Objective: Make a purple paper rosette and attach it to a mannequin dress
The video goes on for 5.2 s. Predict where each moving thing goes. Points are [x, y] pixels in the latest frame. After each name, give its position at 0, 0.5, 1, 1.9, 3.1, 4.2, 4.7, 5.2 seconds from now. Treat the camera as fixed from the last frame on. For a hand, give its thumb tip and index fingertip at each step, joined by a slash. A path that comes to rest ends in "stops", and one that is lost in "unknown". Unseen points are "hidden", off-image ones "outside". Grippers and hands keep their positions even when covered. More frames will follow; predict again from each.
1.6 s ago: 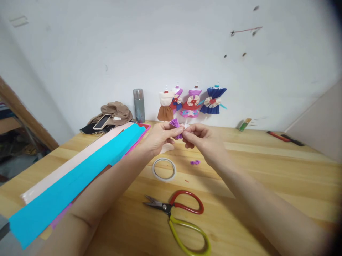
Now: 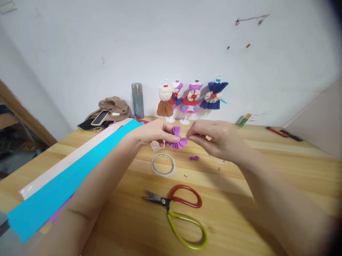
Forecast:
purple pleated paper rosette: [177, 139] [180, 139] [179, 131] [179, 127] [180, 130] [179, 130] [179, 130] [180, 127]
left hand: [184, 142]/[181, 144] [187, 145]/[183, 146] [185, 135]/[183, 136] [186, 128]/[181, 131] [187, 133]/[180, 135] [185, 133]/[180, 136] [184, 132]/[179, 136] [185, 122]/[178, 132]
right hand: [187, 136]/[193, 143] [184, 132]/[186, 137] [186, 127]/[191, 135] [189, 124]/[186, 129] [189, 127]/[189, 133] [185, 136]/[187, 133] [187, 131]/[192, 137] [190, 129]/[194, 137]

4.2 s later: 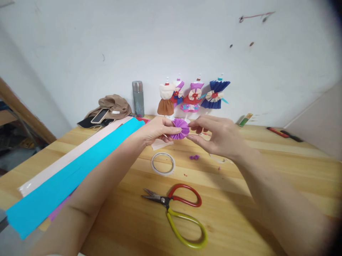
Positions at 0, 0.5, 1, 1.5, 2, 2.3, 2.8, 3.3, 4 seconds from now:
purple pleated paper rosette: [180, 129] [180, 128] [181, 126] [186, 119] [182, 119] [182, 126] [181, 128] [182, 136] [180, 137]
left hand: [186, 132]/[181, 135] [185, 131]/[180, 135] [186, 121]/[179, 131] [186, 120]/[186, 123] [185, 118]/[183, 119] [187, 127]/[186, 125] [189, 131]/[187, 127] [183, 143]/[186, 140] [188, 142]/[188, 141]
right hand: [186, 135]/[188, 132] [188, 130]/[193, 136] [191, 128]/[195, 136] [191, 124]/[195, 136] [181, 134]/[186, 141] [195, 124]/[193, 124] [192, 125]/[188, 128] [189, 129]/[186, 131] [186, 131]/[190, 136]

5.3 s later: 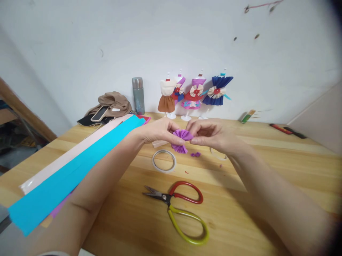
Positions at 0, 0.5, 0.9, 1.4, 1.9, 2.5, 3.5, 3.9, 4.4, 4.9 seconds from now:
purple pleated paper rosette: [182, 140] [181, 140] [179, 133] [179, 130] [181, 136] [181, 130] stops
left hand: [187, 149]/[183, 146] [185, 147]/[184, 146] [185, 137]/[185, 136] [186, 130]/[184, 132] [187, 138]/[186, 137] [185, 130]/[186, 130] [185, 126]/[184, 128] [185, 127]/[184, 129] [187, 131]/[186, 131] [185, 129]/[183, 129]
right hand: [190, 141]/[191, 142] [191, 143]/[195, 146] [193, 137]/[195, 135] [186, 136]/[187, 139] [191, 132]/[195, 137] [189, 137]/[193, 137] [191, 131]/[195, 136] stops

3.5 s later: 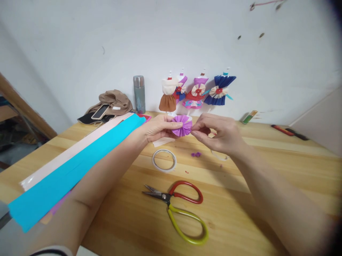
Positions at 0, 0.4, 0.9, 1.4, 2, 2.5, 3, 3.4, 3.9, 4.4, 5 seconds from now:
purple pleated paper rosette: [182, 126] [182, 126] [182, 129] [181, 128] [181, 127] [181, 133] [180, 125] [181, 130] [183, 135] stops
left hand: [186, 125]/[185, 128] [187, 127]/[186, 128] [188, 131]/[187, 130] [187, 128]/[185, 129] [187, 127]/[187, 128] [188, 136]/[188, 133] [186, 125]/[183, 127] [190, 133]/[188, 131] [187, 139]/[190, 138] [184, 142]/[181, 142] [185, 142]/[182, 142]
right hand: [192, 131]/[197, 136] [194, 131]/[198, 135] [195, 131]/[198, 137] [193, 132]/[197, 135] [190, 135]/[191, 136] [192, 131]/[193, 137] [192, 130]/[195, 134] [189, 131]/[185, 122] [186, 126]/[187, 125] [185, 130]/[190, 132] [186, 131]/[190, 134]

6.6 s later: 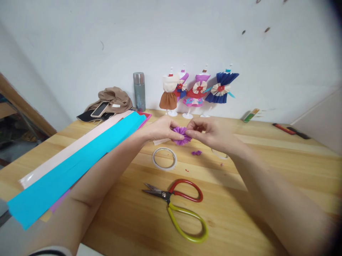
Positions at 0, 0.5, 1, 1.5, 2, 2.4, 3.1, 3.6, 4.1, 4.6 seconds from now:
purple pleated paper rosette: [182, 136] [184, 127] [188, 120] [186, 117] [183, 115] [184, 118] [181, 115] [183, 118] [184, 121] [183, 118]
left hand: [184, 140]/[185, 140] [186, 136]/[190, 130] [188, 123]/[186, 119] [190, 121]/[186, 122] [186, 117]/[184, 119] [186, 120]/[186, 122] [186, 114]/[183, 118] [187, 118]/[185, 121] [190, 122]/[186, 125] [186, 118]/[183, 122]
right hand: [183, 131]/[190, 137] [186, 125]/[194, 131] [191, 117]/[198, 122] [191, 117]/[196, 121] [193, 123]/[195, 127] [195, 120]/[198, 125] [191, 120]/[191, 127] [203, 116]/[203, 123] [198, 118]/[200, 126] [192, 124]/[192, 131]

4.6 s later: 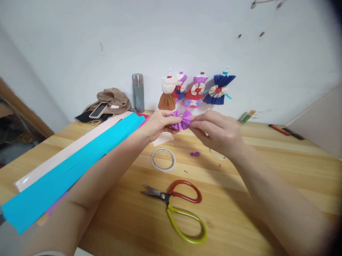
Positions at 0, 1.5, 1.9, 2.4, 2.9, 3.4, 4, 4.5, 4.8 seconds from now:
purple pleated paper rosette: [182, 119] [185, 136] [185, 138] [184, 137] [183, 136] [179, 131] [168, 138] [151, 155] [141, 165]
left hand: [185, 119]/[181, 123] [184, 139]/[184, 141] [185, 141]/[182, 143] [183, 141]/[181, 142] [189, 132]/[179, 139] [184, 119]/[181, 130] [173, 134]/[168, 135] unknown
right hand: [191, 125]/[190, 133] [191, 129]/[195, 134] [187, 127]/[194, 133] [183, 137]/[191, 140] [182, 134]/[192, 139] [179, 129]/[186, 134] [182, 129]/[187, 133] [169, 172]/[172, 172] [166, 162]/[171, 163]

